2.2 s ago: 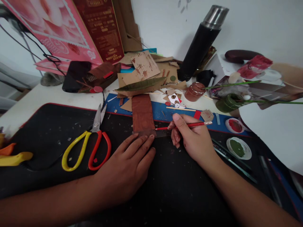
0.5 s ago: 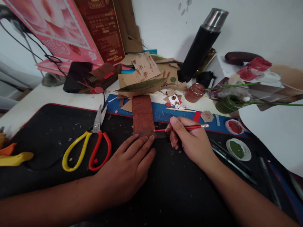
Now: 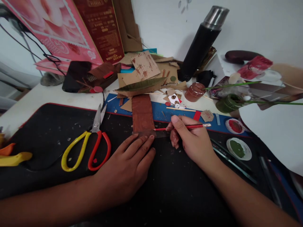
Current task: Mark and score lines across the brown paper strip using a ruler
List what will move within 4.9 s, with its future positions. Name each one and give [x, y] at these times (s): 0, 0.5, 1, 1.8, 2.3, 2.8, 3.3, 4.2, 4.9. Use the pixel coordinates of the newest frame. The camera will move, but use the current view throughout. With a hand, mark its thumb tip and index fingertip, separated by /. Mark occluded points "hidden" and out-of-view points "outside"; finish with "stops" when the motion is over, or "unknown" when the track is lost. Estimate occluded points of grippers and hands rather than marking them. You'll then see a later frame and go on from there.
red pencil: [183, 127] [184, 126] [184, 127] [183, 128] [182, 128] [181, 132] [181, 132] [170, 119] [166, 125]
right hand: [171, 115]/[169, 130] [173, 113]/[169, 129] [173, 115]/[169, 130] [171, 117]/[167, 132] [171, 117]/[167, 132] [169, 120]/[165, 135] [170, 120]/[165, 133] [158, 107]/[155, 121] [154, 114]/[152, 129]

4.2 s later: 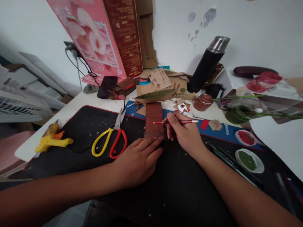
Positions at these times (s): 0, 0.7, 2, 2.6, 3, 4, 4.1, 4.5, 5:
red pencil: [176, 122] [173, 127] [186, 117] stops
left hand: [155, 160]/[162, 150] [155, 162]/[161, 151] [155, 163]/[162, 150] [154, 161]/[163, 151] [149, 154]/[160, 150] [145, 140]/[146, 133] [145, 139]/[146, 134] [145, 134]/[145, 129] [144, 133]/[145, 129]
right hand: [167, 112]/[164, 124] [164, 117]/[160, 129] [180, 105]/[176, 119] [180, 104]/[176, 118] [181, 105]/[176, 119] [182, 104]/[176, 119] [181, 105]/[176, 119] [180, 106]/[175, 120] [178, 107]/[174, 120]

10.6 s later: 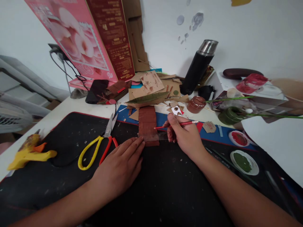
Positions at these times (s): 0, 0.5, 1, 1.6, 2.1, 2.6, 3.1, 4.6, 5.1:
red pencil: [177, 125] [176, 125] [176, 125] [177, 126] [176, 126] [176, 127] [176, 127] [165, 135] [170, 129]
clear plastic ruler: [155, 137] [155, 137] [155, 137] [155, 138] [156, 139] [160, 152] [159, 155] stops
left hand: [140, 158]/[146, 143] [140, 158]/[147, 144] [139, 157]/[146, 140] [140, 159]/[149, 149] [139, 169]/[159, 162] [146, 179]/[150, 175] [147, 172]/[154, 156] [149, 172]/[155, 156] [141, 167]/[152, 159]
right hand: [167, 113]/[164, 127] [167, 114]/[164, 129] [167, 114]/[164, 129] [168, 114]/[164, 129] [167, 115]/[163, 130] [166, 116]/[163, 130] [167, 115]/[163, 130] [153, 127]/[153, 140] [161, 119]/[158, 132]

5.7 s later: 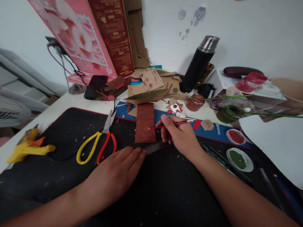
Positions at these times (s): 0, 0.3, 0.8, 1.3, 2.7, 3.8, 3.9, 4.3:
red pencil: [171, 124] [176, 122] [171, 124] [171, 121] [170, 123] [160, 128] stops
clear plastic ruler: [153, 148] [153, 141] [152, 137] [150, 135] [150, 135] [145, 134] stops
left hand: [130, 164]/[146, 155] [128, 160]/[145, 147] [132, 149]/[142, 141] [131, 147]/[141, 140] stops
right hand: [161, 114]/[157, 127] [166, 110]/[161, 124] [161, 113]/[158, 126] [162, 110]/[159, 123] [160, 113]/[157, 126] [148, 121]/[146, 132] stops

